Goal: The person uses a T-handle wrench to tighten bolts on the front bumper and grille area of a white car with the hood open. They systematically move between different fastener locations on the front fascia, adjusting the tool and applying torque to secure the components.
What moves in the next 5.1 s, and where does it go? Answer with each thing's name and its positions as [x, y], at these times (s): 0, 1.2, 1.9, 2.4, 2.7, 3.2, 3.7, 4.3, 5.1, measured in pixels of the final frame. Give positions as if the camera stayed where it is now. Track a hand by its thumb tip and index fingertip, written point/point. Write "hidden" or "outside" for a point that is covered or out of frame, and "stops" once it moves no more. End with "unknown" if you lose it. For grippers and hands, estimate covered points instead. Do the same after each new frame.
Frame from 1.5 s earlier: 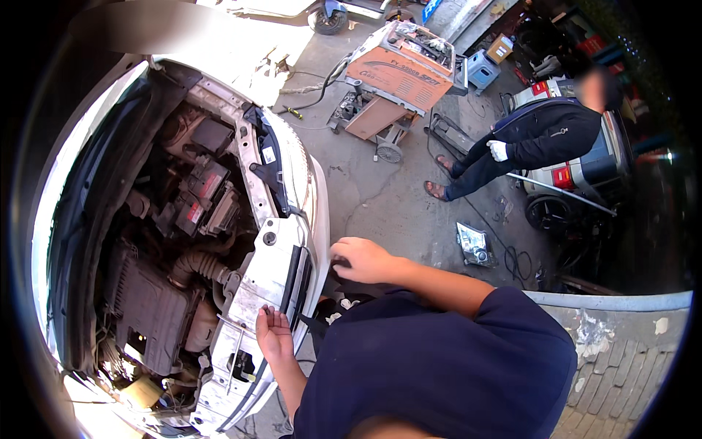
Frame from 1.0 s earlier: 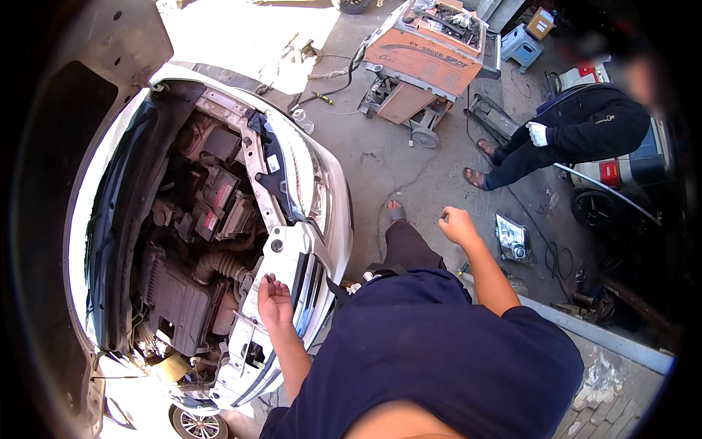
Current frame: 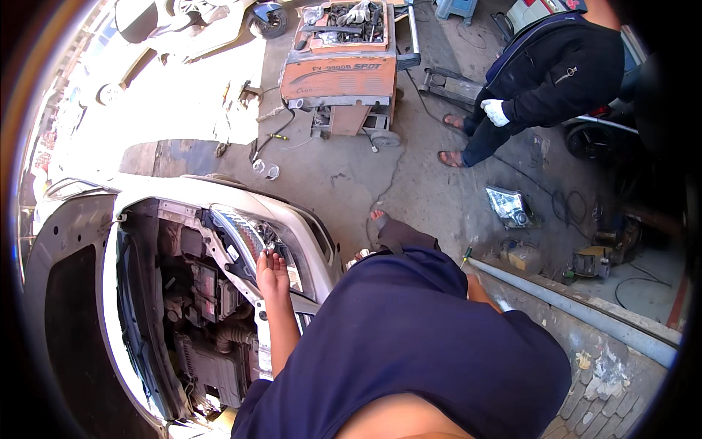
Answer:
black-handled screwdriver: hidden [374, 19] [254, 251] [253, 342] [254, 346] [253, 347] [251, 350] [243, 349] [259, 341]
small black fastener clips: [270, 256] hidden hidden [334, 400] [320, 387] [296, 364] [273, 339] hidden hidden
left hand: [260, 254]/[264, 250] [293, 242]/[293, 238] [314, 277]/[338, 284] [325, 405]/[330, 399] [321, 397]/[327, 393] [299, 372]/[307, 366] [266, 343]/[262, 331] [250, 362]/[253, 349] [264, 353]/[265, 335]
right hand: [456, 280]/[457, 280] [368, 6]/[377, 8] [210, 226]/[229, 238] [229, 337]/[240, 338] [234, 342]/[246, 340] [239, 344]/[250, 342] [233, 347]/[242, 347] [228, 346]/[241, 348] [229, 353]/[243, 352]

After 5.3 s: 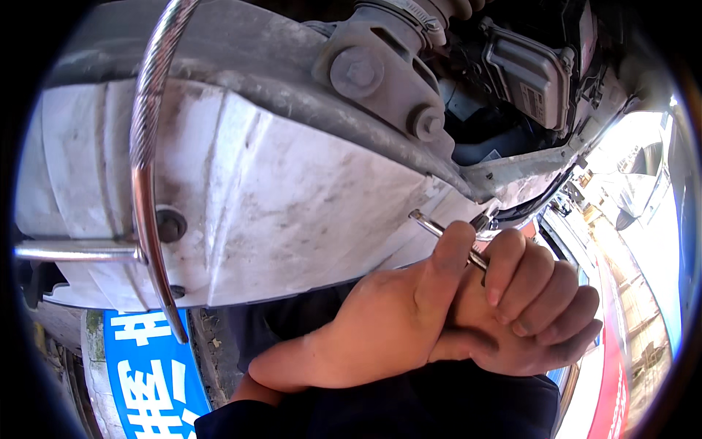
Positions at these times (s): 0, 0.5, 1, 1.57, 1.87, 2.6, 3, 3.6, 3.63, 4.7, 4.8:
black-handled screwdriver: [476, 257] [492, 229] [476, 219] [447, 260] [438, 244] [492, 227] [483, 236] hidden hidden hidden hidden
left hand: [487, 367]/[453, 228] [450, 293]/[441, 261] [436, 286]/[432, 285] [392, 292]/[404, 274] [347, 303]/[390, 274] [443, 167]/[486, 199] [424, 170]/[484, 187] [420, 181]/[445, 236] [421, 182]/[443, 237] [428, 186]/[448, 225] [456, 177]/[479, 216]
right hand: [608, 327]/[551, 323] [513, 255]/[501, 221] [518, 270]/[507, 228] [430, 315]/[453, 262] [449, 304]/[447, 249] [502, 251]/[477, 233] [480, 261]/[475, 242] [441, 300]/[457, 270] [438, 299]/[455, 269] [436, 287]/[444, 253] [465, 273]/[469, 240]

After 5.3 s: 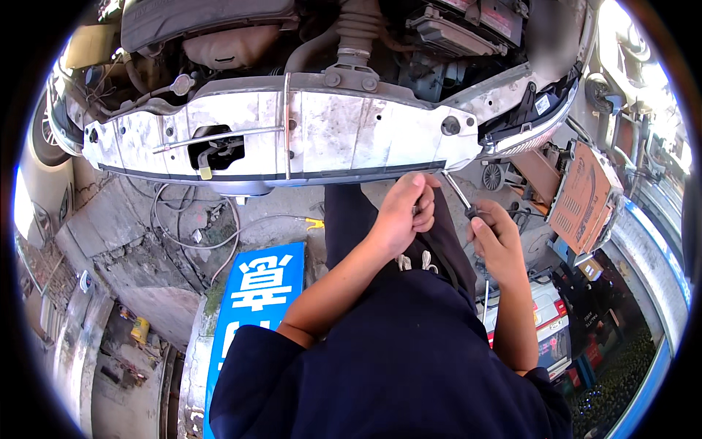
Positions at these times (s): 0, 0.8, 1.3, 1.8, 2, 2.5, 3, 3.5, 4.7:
black-handled screwdriver: [467, 205] [559, 235] [604, 234] [572, 281] [568, 288] [551, 302] [570, 307] [560, 290] hidden
small black fastener clips: hidden hidden hidden [549, 258] [552, 281] [552, 284] [552, 286] hidden hidden
left hand: [418, 173]/[438, 185] [534, 225]/[540, 205] [534, 230]/[538, 214] [556, 250]/[562, 238] [567, 283]/[561, 251] [574, 290]/[560, 274] [572, 265]/[568, 269] [558, 254]/[555, 259] [532, 220]/[535, 206]
right hand: [473, 217]/[471, 204] [562, 244]/[558, 234] [601, 237]/[600, 233] [571, 285]/[576, 275] [568, 291]/[572, 283] [555, 304]/[552, 299] [567, 311]/[575, 306] [556, 297]/[562, 291] [573, 223]/[574, 213]

